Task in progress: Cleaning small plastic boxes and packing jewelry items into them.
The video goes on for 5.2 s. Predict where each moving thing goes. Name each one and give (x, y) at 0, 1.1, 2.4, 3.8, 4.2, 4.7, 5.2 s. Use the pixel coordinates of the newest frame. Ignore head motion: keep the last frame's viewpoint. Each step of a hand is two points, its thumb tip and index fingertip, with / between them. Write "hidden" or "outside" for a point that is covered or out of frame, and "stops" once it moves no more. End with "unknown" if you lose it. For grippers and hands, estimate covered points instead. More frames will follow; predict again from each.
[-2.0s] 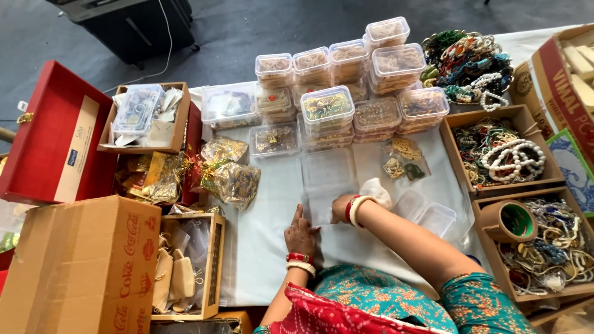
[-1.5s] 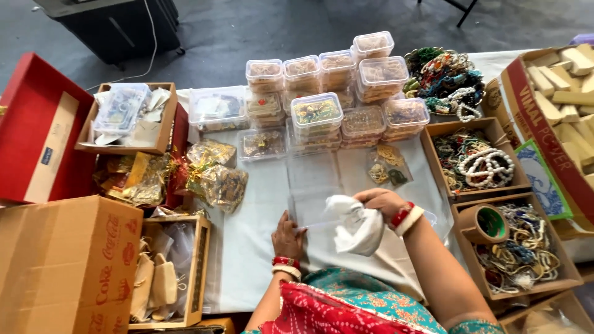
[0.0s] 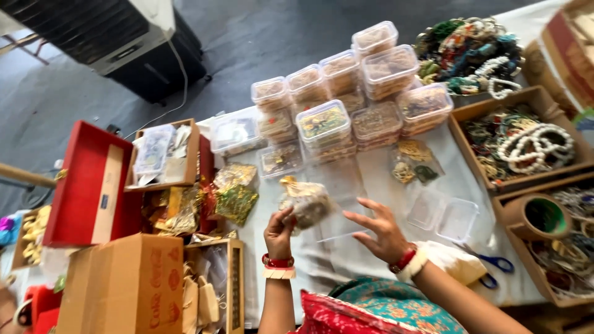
clear hinged plastic box: (339, 212) (339, 213) (335, 215) (334, 219) (334, 218) (271, 177) (276, 150)
gold patterned jewelry pouch: (306, 203) (335, 216) (336, 221) (333, 219) (334, 219) (271, 179) (276, 153)
left hand: (291, 220)/(288, 209) (329, 231)/(326, 222) (328, 230)/(309, 221) (329, 244)/(324, 233) (337, 245)/(317, 225) (272, 201)/(261, 200) (270, 173)/(259, 170)
right hand: (356, 234)/(349, 214) (367, 236)/(349, 230) (344, 182)/(356, 164) (363, 236)/(350, 228) (362, 237)/(362, 207) (362, 243)/(356, 209) (360, 242)/(354, 211)

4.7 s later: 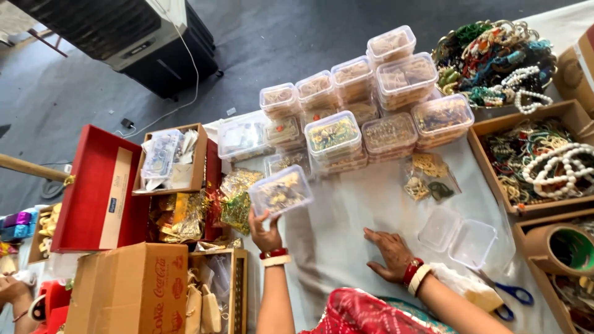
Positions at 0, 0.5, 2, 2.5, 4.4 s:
clear hinged plastic box: (280, 193) (286, 164) stops
gold patterned jewelry pouch: (280, 194) (286, 167) stops
green and gold jewelry pouch: (238, 212) (238, 212) (334, 238) (342, 260) hidden
left hand: (281, 213)/(269, 212) (280, 184)/(269, 180) (329, 242)/(324, 242) (332, 276)/(334, 276) (331, 235)/(327, 227)
right hand: (371, 265)/(367, 230) (370, 264)/(364, 231) (374, 269)/(367, 237) (371, 280)/(357, 253) outside

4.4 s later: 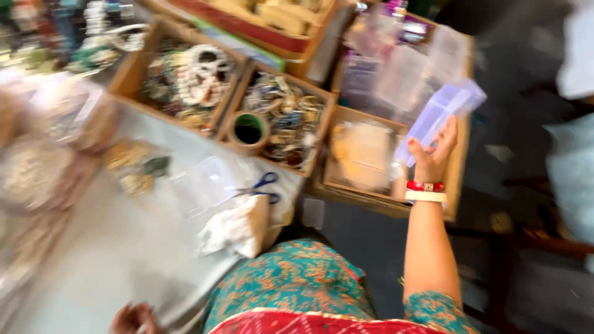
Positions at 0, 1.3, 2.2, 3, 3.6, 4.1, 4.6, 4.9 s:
white cloth: (237, 227) (157, 295) (187, 274) (188, 255) (159, 294) (186, 254) (127, 288) (154, 277)
clear hinged plastic box: (440, 121) (174, 303) (172, 287) (151, 302) (144, 303) (143, 308) (165, 295) (171, 294)
left hand: (139, 305)/(126, 307) (201, 311)/(147, 318) (194, 307)/(134, 324) (150, 293)/(118, 304) (161, 304)/(125, 309) (177, 293)/(110, 326) (204, 285)/(141, 295) (201, 284)/(134, 306)
right hand: (410, 142)/(451, 118) (188, 287)/(163, 283) (219, 268)/(189, 286) (198, 249)/(190, 245) (169, 298)/(149, 277) (186, 247)/(186, 242) (153, 287)/(129, 272) (159, 272)/(157, 263)

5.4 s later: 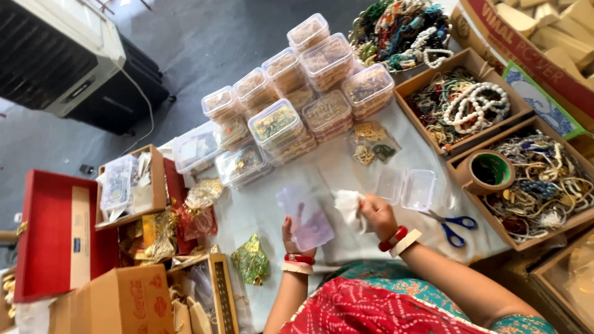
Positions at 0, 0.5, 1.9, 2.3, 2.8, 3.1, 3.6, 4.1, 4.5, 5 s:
white cloth: (350, 206) (293, 230) (335, 202) (310, 235) (289, 244) (274, 250) (269, 227) (303, 248) (311, 256) (329, 207)
clear hinged plastic box: (305, 216) (305, 238) (309, 233) (308, 230) (308, 228) (314, 224) (312, 226) (307, 221) (310, 220) (307, 229)
left hand: (290, 221)/(300, 206) (287, 236)/(305, 219) (286, 237)/(292, 219) (277, 242)/(290, 224) (275, 240)/(288, 222) (271, 240)/(290, 221) (275, 241)/(292, 220) (281, 240)/(287, 219) (283, 238)/(288, 219) (273, 236)/(275, 219)
right hand: (363, 204)/(356, 207) (299, 231)/(287, 212) (317, 207)/(317, 203) (323, 238)/(315, 236) (337, 233)/(338, 234) (298, 253)/(283, 253) (292, 234)/(275, 220) (311, 257)/(313, 254) (313, 251)/(315, 253) (334, 208)/(339, 212)

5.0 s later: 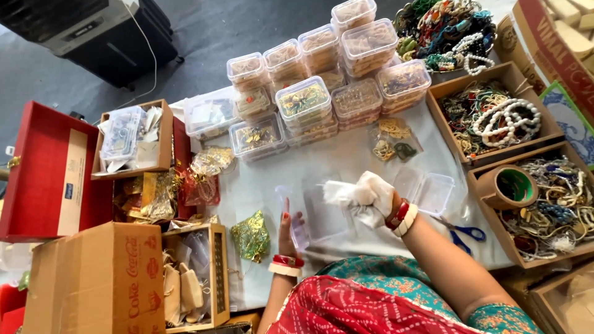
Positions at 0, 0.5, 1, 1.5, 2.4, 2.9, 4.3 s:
white cloth: (357, 197) (352, 205) (349, 209) (365, 187) (434, 241) stops
green and gold jewelry pouch: (250, 237) (250, 237) (250, 237) (250, 237) (250, 237) (263, 239) (349, 193)
clear hinged plastic box: (317, 215) (322, 222) (326, 208) (327, 204) (331, 201) (353, 187) (349, 179)
left hand: (284, 216)/(285, 200) (305, 211)/(301, 197) (313, 201)/(310, 185) (312, 194)/(310, 182) (316, 165)/(314, 154) (266, 239)/(251, 212) (329, 190)/(328, 186)
right hand: (356, 198)/(360, 203) (325, 206)/(321, 199) (324, 236)/(320, 235) (363, 188)/(363, 186) (349, 230)/(345, 223) (361, 217)/(364, 217) (361, 190)/(358, 174)

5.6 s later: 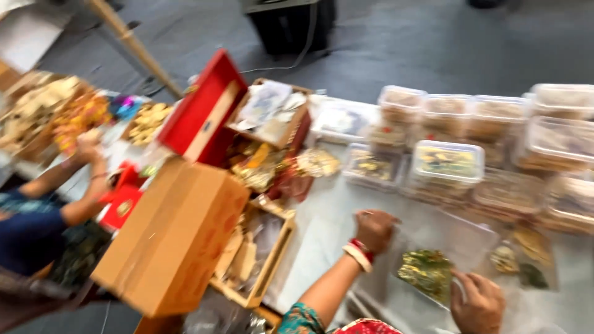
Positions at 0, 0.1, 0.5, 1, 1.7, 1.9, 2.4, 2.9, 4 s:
clear hinged plastic box: (432, 262) (430, 258) (444, 260) stops
white and gold jewelry pouch: (316, 163) (316, 163) (322, 159) (396, 256) (440, 278) (445, 276) (445, 288) (477, 277) (497, 283)
left hand: (391, 226)/(396, 221) (369, 201)/(367, 191) (322, 174)/(319, 170) (380, 243)/(386, 222) (376, 255)/(385, 257) (377, 250)/(378, 240) (428, 262)/(423, 267) (425, 251)/(417, 236) (425, 283)/(432, 266)
right hand: (453, 283)/(456, 271) (453, 286)/(454, 273) (464, 283)/(464, 274) (436, 280)/(432, 254) (465, 291)/(464, 291) (472, 290)/(469, 290) (437, 310)/(476, 273) (473, 289)/(492, 279) (493, 296)/(511, 290)

